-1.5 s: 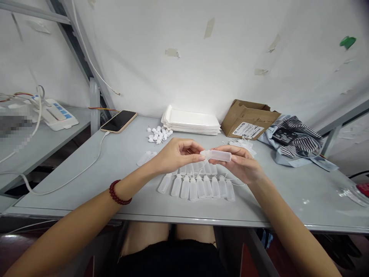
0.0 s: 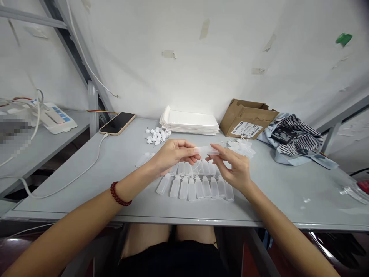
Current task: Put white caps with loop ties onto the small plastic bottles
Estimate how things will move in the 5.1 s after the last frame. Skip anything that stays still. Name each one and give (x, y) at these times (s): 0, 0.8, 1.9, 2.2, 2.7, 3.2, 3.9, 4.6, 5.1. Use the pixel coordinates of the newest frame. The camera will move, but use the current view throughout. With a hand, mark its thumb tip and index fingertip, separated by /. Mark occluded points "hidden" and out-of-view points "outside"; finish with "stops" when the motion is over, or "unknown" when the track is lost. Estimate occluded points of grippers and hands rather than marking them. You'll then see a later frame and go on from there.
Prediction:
small translucent plastic bottle: (208, 151) (207, 158) (208, 155) (207, 158) (210, 156) (210, 155) (211, 162) (240, 145) hidden
left hand: (200, 151)/(200, 153) (199, 158)/(203, 157) (201, 158)/(201, 158) (201, 161)/(201, 161) (205, 157)/(204, 154) (204, 154)/(201, 157) (205, 158)/(206, 158) (179, 131)/(180, 136) (161, 135)/(163, 135)
right hand: (215, 158)/(208, 146) (210, 153)/(208, 167) (207, 160)/(202, 155) (209, 155)/(208, 168) (212, 149)/(212, 169) (211, 158)/(207, 158) (211, 154)/(208, 171) (241, 139)/(243, 151) (231, 142)/(231, 146)

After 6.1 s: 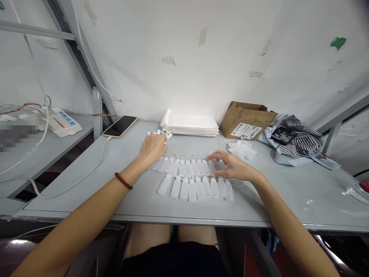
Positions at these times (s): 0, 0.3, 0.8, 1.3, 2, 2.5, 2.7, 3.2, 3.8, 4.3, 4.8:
small translucent plastic bottle: (212, 167) (213, 168) (211, 157) (204, 161) (204, 158) (204, 158) (205, 159) (204, 161) (204, 163) (204, 154) (204, 155)
small white cap: hidden hidden (180, 138) (197, 150) (196, 149) (197, 146) (198, 147) (198, 150) (197, 153) (195, 147) (195, 153)
left hand: (162, 144)/(165, 141) (163, 144)/(167, 140) (182, 140)/(183, 138) (198, 151)/(199, 149) (198, 150)/(198, 148) (198, 150)/(199, 142) (198, 151)/(201, 143) (199, 152)/(202, 142) (201, 153)/(200, 155) (197, 142)/(190, 155) (198, 151)/(194, 163)
right hand: (211, 174)/(208, 161) (212, 176)/(207, 161) (210, 166)/(208, 148) (206, 174)/(204, 155) (209, 169)/(207, 160) (209, 167)/(203, 157) (209, 168)/(202, 160) (208, 168)/(200, 162) (207, 169)/(199, 163) (208, 163)/(203, 153) (213, 159)/(206, 154)

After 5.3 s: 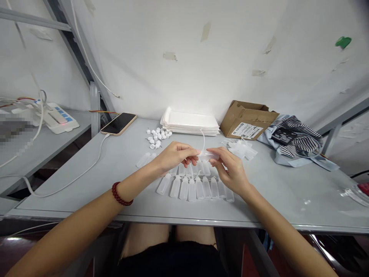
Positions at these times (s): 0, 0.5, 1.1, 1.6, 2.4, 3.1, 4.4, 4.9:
small translucent plastic bottle: (207, 155) (209, 158) (210, 156) (211, 158) (209, 157) (245, 146) hidden hidden
left hand: (202, 151)/(198, 162) (202, 159)/(199, 167) (204, 157)/(201, 161) (205, 159)/(198, 168) (201, 158)/(201, 158) (157, 135)/(159, 138) (159, 146)/(155, 149) (159, 146)/(155, 149)
right hand: (212, 159)/(206, 153) (214, 157)/(207, 159) (215, 152)/(209, 159) (216, 155)/(209, 156) (213, 152)/(207, 158) (243, 141)/(243, 140) (207, 174)/(203, 162) (208, 174)/(203, 160)

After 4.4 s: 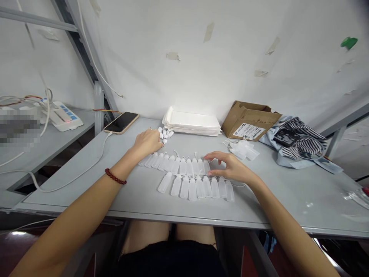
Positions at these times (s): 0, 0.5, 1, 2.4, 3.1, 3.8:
small translucent plastic bottle: (207, 167) (207, 167) (213, 158) (218, 155) (212, 154) (210, 154)
right hand: (208, 173)/(204, 162) (209, 174)/(203, 160) (216, 166)/(212, 150) (229, 150)/(213, 150) (220, 151)/(218, 148) (214, 155)/(208, 152)

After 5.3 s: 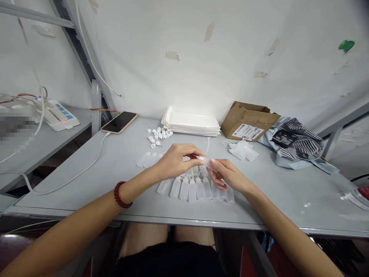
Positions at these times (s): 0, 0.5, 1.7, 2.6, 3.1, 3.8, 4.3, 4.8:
small translucent plastic bottle: (211, 164) (211, 160) (211, 160) (212, 163) (213, 162) (210, 162) (211, 164) (239, 146)
small white cap: (202, 159) (200, 156) (200, 155) (202, 157) (204, 158) (201, 158) (203, 159) (236, 139)
left hand: (205, 162)/(207, 159) (205, 159)/(206, 158) (204, 157)/(205, 156) (206, 156)/(197, 167) (206, 159)/(200, 166) (202, 160)/(202, 161) (205, 158)/(201, 165) (183, 136)/(183, 140)
right hand: (209, 160)/(215, 176) (208, 162)/(205, 163) (207, 163)/(207, 167) (205, 165)/(206, 167) (208, 163)/(216, 174) (207, 162)/(219, 174) (206, 163)/(217, 175) (236, 139)/(236, 147)

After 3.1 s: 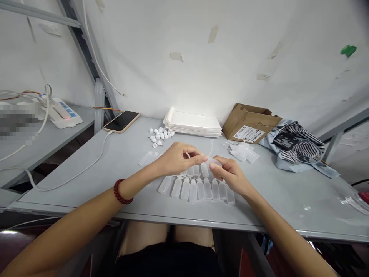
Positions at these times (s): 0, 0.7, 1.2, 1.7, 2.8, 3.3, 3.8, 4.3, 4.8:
small translucent plastic bottle: (214, 163) (212, 162) (212, 165) (240, 147) hidden hidden hidden hidden hidden
small white cap: (206, 158) (203, 158) (204, 160) (237, 140) hidden hidden hidden hidden hidden
left hand: (208, 159)/(202, 166) (204, 161)/(204, 162) (206, 158)/(202, 165) (184, 137)/(185, 140) (155, 144)/(159, 145) (154, 146)/(158, 148) stops
right hand: (209, 164)/(217, 175) (208, 163)/(220, 174) (207, 164)/(218, 176) (237, 140)/(236, 148) (233, 186)/(228, 173) (234, 203)/(224, 177) (226, 193)/(223, 180) (222, 203)/(218, 181) (222, 197)/(217, 177)

